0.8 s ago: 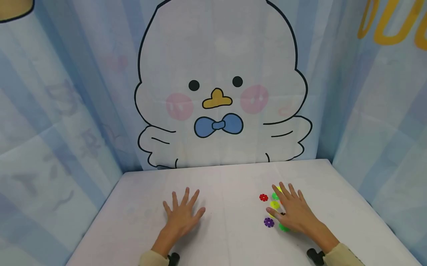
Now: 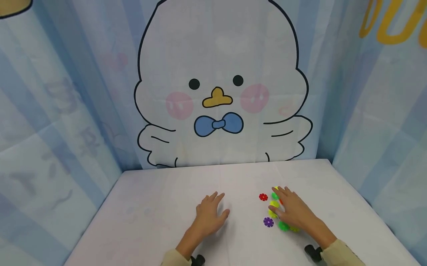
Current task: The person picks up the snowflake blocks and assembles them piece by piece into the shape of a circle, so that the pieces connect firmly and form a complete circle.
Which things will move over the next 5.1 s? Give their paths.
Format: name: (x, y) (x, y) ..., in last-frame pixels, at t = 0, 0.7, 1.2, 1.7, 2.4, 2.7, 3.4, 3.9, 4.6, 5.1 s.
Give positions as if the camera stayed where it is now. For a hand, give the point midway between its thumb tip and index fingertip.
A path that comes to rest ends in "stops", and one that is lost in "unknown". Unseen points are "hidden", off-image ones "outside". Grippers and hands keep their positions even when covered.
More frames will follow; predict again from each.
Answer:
purple snowflake block: (268, 222) (268, 222) (268, 221) (268, 221) (264, 222) (262, 221) (236, 211) (228, 211) stops
red snowflake block: (263, 197) (263, 197) (263, 196) (263, 196) (264, 196) (266, 195) (255, 202) (241, 209) (234, 209) (233, 211)
left hand: (228, 201) (263, 217) (270, 220) (270, 221) (264, 221) (262, 219) (238, 212) (229, 212) stops
right hand: (271, 199) (268, 198) (264, 197) (262, 197) (264, 196) (264, 195) (256, 200) (243, 206) (237, 207) (235, 209)

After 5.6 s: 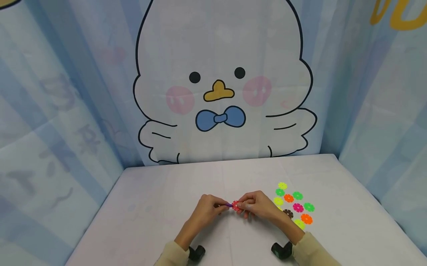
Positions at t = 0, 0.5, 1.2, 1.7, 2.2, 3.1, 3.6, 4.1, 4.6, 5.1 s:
right hand: (238, 204) (238, 202) (237, 202) (237, 202) (237, 204) (236, 201) (237, 204) (254, 193) (280, 189) (281, 191)

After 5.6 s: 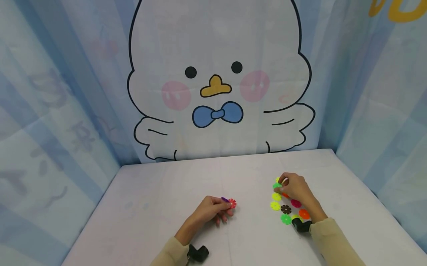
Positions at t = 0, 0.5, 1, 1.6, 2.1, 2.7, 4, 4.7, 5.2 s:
green snowflake block: (277, 187) (276, 186) (276, 186) (260, 190) (243, 198) (240, 202) (238, 200) stops
right hand: (278, 187) (278, 185) (278, 185) (262, 190) (247, 197) (243, 201) (241, 201) stops

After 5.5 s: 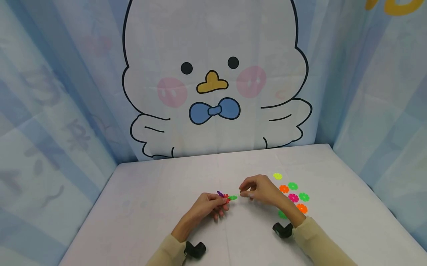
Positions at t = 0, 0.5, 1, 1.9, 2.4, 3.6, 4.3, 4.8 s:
yellow snowflake block: (274, 192) (274, 192) (274, 192) (273, 191) (272, 190) (242, 198) stops
right hand: (241, 192) (265, 188) (274, 193) (274, 191) (272, 190) (243, 196) stops

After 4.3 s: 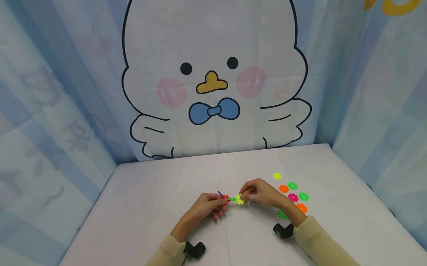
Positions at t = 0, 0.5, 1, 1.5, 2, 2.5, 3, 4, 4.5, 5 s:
purple snowflake block: (220, 194) (220, 194) (219, 194) (220, 188) (224, 181) stops
red snowflake block: (225, 199) (225, 199) (225, 200) (223, 195) (224, 188) (222, 190) stops
green snowflake block: (233, 199) (232, 200) (232, 200) (229, 198) (227, 195) stops
yellow snowflake block: (240, 199) (239, 199) (238, 200) (236, 200) (232, 199) (230, 201) stops
right hand: (242, 197) (242, 197) (240, 198) (239, 198) (237, 199) (235, 201) (236, 200) (282, 183) (284, 188) (284, 188)

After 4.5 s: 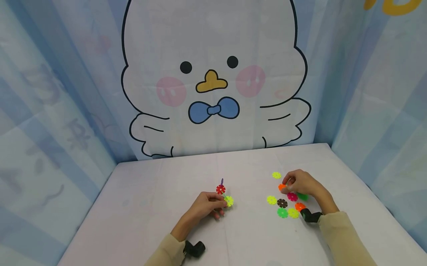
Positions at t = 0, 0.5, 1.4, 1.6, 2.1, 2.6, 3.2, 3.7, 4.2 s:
orange snowflake block: (282, 188) (283, 187) (281, 184) (280, 183) (273, 183) (261, 187) (244, 194) (238, 197) (236, 199)
right hand: (283, 188) (283, 187) (281, 185) (278, 185) (272, 184) (260, 186) (244, 193) (239, 199) (238, 201)

